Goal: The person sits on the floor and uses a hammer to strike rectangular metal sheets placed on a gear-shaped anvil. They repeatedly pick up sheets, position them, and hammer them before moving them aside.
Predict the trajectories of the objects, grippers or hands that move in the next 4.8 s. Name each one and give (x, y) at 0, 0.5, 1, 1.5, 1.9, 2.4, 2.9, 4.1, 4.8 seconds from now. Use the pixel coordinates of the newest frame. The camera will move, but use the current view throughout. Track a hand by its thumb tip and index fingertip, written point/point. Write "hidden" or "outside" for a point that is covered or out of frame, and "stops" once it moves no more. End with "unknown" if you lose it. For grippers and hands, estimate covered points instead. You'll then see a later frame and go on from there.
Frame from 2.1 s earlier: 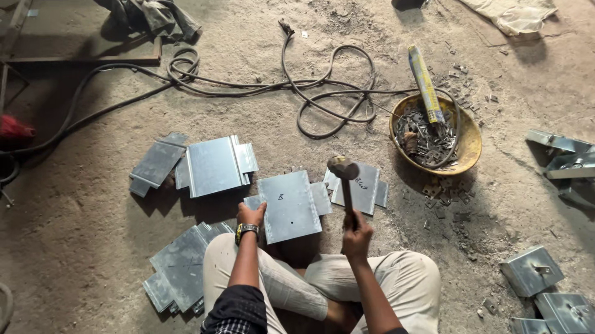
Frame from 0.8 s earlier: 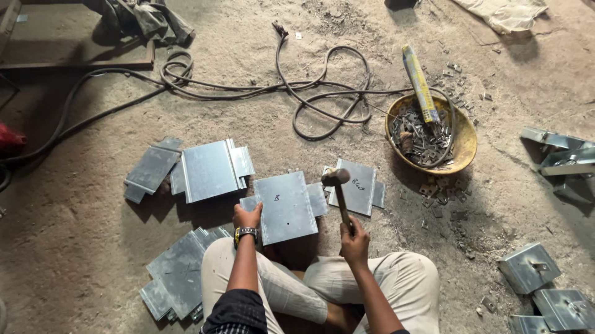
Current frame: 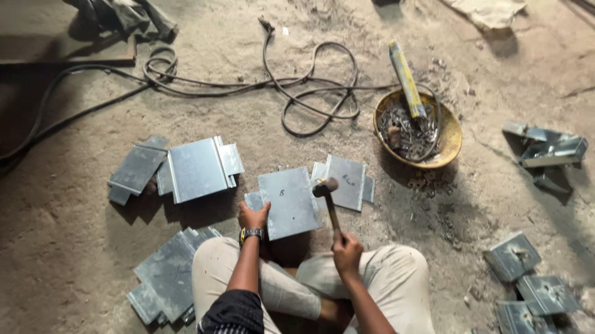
hammer with wooden handle: (331, 209) (338, 199) (335, 192) (333, 205) (330, 196) (340, 199) (330, 203) (328, 236) (332, 238)
tabbed metal sheet marked B: (288, 202) (289, 201) (290, 201) (292, 209) (294, 211) (276, 187) (280, 184) (360, 182) (360, 182)
tabbed metal sheet marked X and B cut: (170, 276) (170, 276) (170, 276) (170, 276) (170, 276) (170, 276) (170, 276) (170, 276) (185, 261)
left hand: (270, 201)/(248, 200) (269, 200)/(247, 202) (272, 203)/(245, 199) (273, 204)/(246, 202) (274, 208)/(248, 206) (255, 189)/(236, 193) (257, 183)/(238, 188) (330, 154)/(318, 136) (172, 269)/(144, 292)
right hand: (339, 226)/(339, 231) (343, 224)/(341, 227) (342, 220)/(341, 220) (340, 222)/(339, 224) (329, 217)/(334, 210) (344, 227)/(347, 215) (334, 226)/(336, 218) (336, 248)/(339, 243) (336, 245)/(339, 238)

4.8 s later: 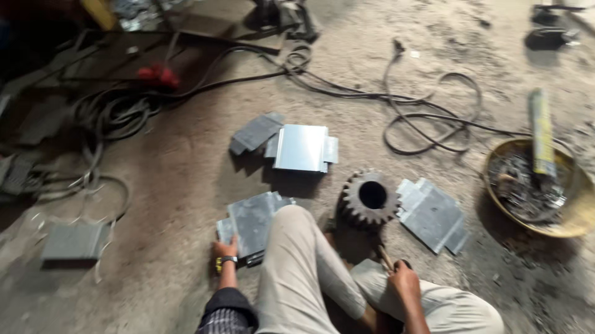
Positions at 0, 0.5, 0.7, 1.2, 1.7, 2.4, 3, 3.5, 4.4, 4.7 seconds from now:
hammer with wooden handle: (386, 259) (389, 257) (388, 249) (388, 248) (393, 257) (391, 258) (390, 255) (401, 250) (421, 213) (402, 220)
tabbed metal sheet marked X and B cut: (251, 224) (254, 222) (252, 217) (256, 222) (251, 178) (350, 203) (352, 200) (352, 204) (347, 201) (348, 200)
left hand: (240, 227)/(215, 237) (229, 223)/(218, 231) (226, 223)/(216, 229) (239, 233)/(227, 240) (227, 182)/(224, 188) (320, 196)/(309, 197) (324, 185)/(317, 184) (323, 186)/(316, 185) (321, 188)/(308, 188) (323, 186)/(310, 187)
right hand: (389, 267)/(393, 262) (392, 265)/(398, 259) (394, 262)/(400, 257) (390, 256)/(395, 251) (397, 266)/(402, 264) (393, 267)/(396, 272) (391, 265)/(394, 271) (401, 259)/(405, 263) (411, 242)/(420, 225) (401, 245)/(407, 229)

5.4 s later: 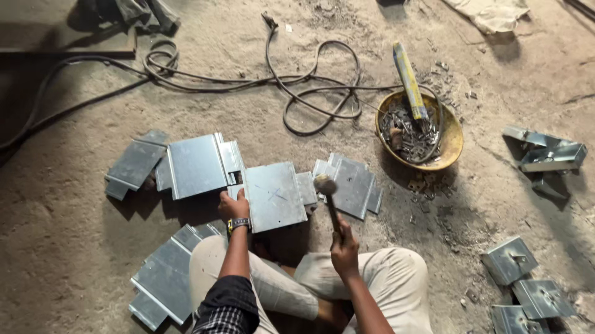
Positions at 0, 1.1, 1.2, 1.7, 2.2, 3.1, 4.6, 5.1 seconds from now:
hammer with wooden handle: (332, 207) (365, 198) (374, 199) (379, 193) (353, 199) (331, 206) (337, 192) (338, 194)
tabbed metal sheet marked X and B cut: (275, 196) (289, 170) (311, 181) (312, 194) (292, 196) (292, 191) (280, 196) (278, 193)
left hand: (241, 185)/(229, 190) (253, 187)/(255, 183) (277, 197)/(281, 195) (264, 187)/(252, 181) (268, 194)/(248, 196) (271, 190)/(247, 188) (252, 188)/(235, 187) (250, 189)/(234, 191)
right hand: (338, 229)/(338, 209) (361, 225)/(362, 217) (369, 226)/(371, 218) (371, 219)/(377, 210) (356, 226)/(360, 215) (341, 231)/(341, 220) (338, 215)/(339, 201) (340, 220)/(339, 208)

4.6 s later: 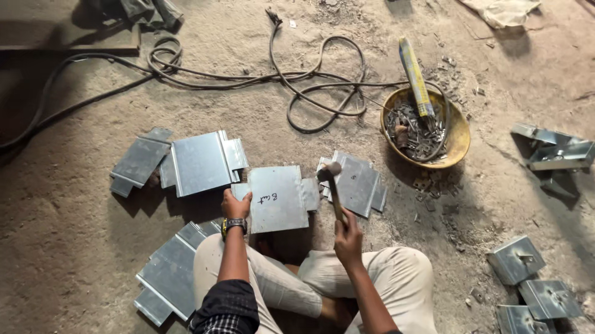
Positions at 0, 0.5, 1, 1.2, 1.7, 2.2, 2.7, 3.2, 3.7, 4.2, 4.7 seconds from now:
hammer with wooden handle: (335, 195) (336, 197) (342, 194) (332, 204) (332, 204) (329, 205) (339, 210) (362, 203) (346, 201) (345, 194) (344, 195)
tabbed metal sheet marked X and B cut: (278, 198) (276, 195) (276, 192) (275, 192) (277, 192) (287, 194) (284, 190) (282, 178) (286, 198) (277, 200) (279, 197)
left hand: (250, 190)/(232, 188) (248, 190)/(231, 192) (248, 191)/(233, 192) (247, 191)/(231, 191) (249, 189)/(233, 189) (262, 189)/(245, 189) (253, 191)/(242, 195) (294, 183)/(278, 172) (271, 201)/(239, 195) (258, 197)/(234, 200) (259, 193)/(236, 199)
right hand: (336, 218)/(337, 204) (337, 223)/(337, 211) (339, 223)/(341, 212) (337, 225)/(339, 213) (337, 232)/(337, 217) (339, 228)/(338, 212) (349, 231)/(348, 217) (363, 230)/(365, 217) (352, 225)/(354, 211) (340, 216)/(346, 204) (339, 217)/(345, 203)

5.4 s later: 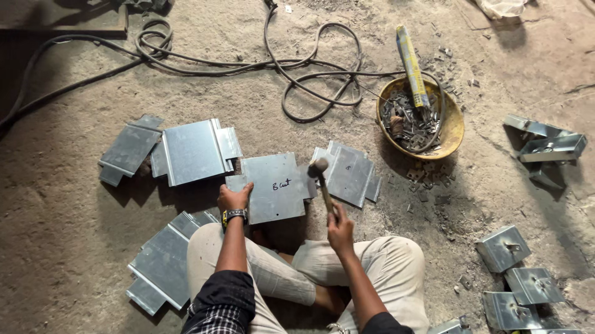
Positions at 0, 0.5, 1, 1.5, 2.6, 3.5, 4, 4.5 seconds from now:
hammer with wooden handle: (324, 191) (332, 192) (335, 192) (348, 197) (330, 199) (339, 200) (335, 197) (363, 191)
tabbed metal sheet marked X and B cut: (273, 187) (273, 186) (273, 186) (273, 184) (272, 184) (287, 188) (284, 188) (289, 162)
left hand: (254, 184)/(231, 189) (252, 183)/(230, 188) (252, 182)/(228, 187) (250, 182)/(227, 188) (251, 182)/(228, 190) (266, 184)/(240, 185) (265, 184)/(244, 189) (251, 174)/(244, 166)
right hand: (330, 216)/(329, 201) (337, 216)/(337, 206) (333, 218)/(332, 210) (341, 225)/(341, 216) (336, 218)/(335, 211) (338, 225)/(335, 217) (336, 224)/(335, 213) (358, 216)/(357, 210)

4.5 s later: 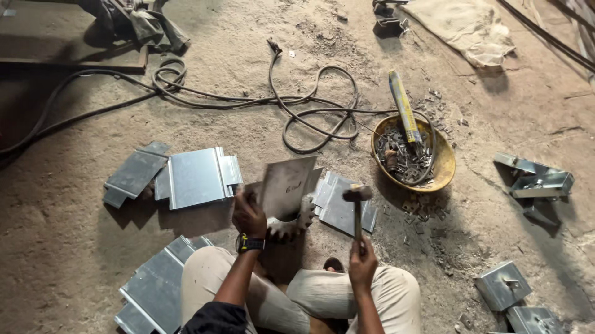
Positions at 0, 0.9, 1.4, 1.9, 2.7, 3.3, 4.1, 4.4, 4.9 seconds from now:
hammer with wooden handle: (358, 216) (358, 220) (349, 221) (335, 221) (325, 227) (317, 218) (321, 223) (331, 219) (326, 219)
tabbed metal sheet marked X and B cut: (287, 186) (295, 203) (293, 204) (269, 196) (272, 202) (263, 211) (271, 213) (282, 215) (281, 212)
left hand: (251, 197)/(244, 189) (268, 215)/(256, 219) (258, 210)/(258, 214) (248, 200)/(234, 204) (252, 205)/(237, 207) (237, 209)/(221, 210) (246, 212)/(230, 214) (258, 213)/(241, 212) (258, 212)/(241, 212)
right hand: (353, 241)/(352, 235) (356, 244)/(357, 237) (349, 246)/(350, 238) (337, 249)/(339, 238) (327, 249)/(329, 238) (324, 243)/(322, 233) (328, 247)/(331, 237) (333, 245)/(331, 230) (335, 244)/(332, 234)

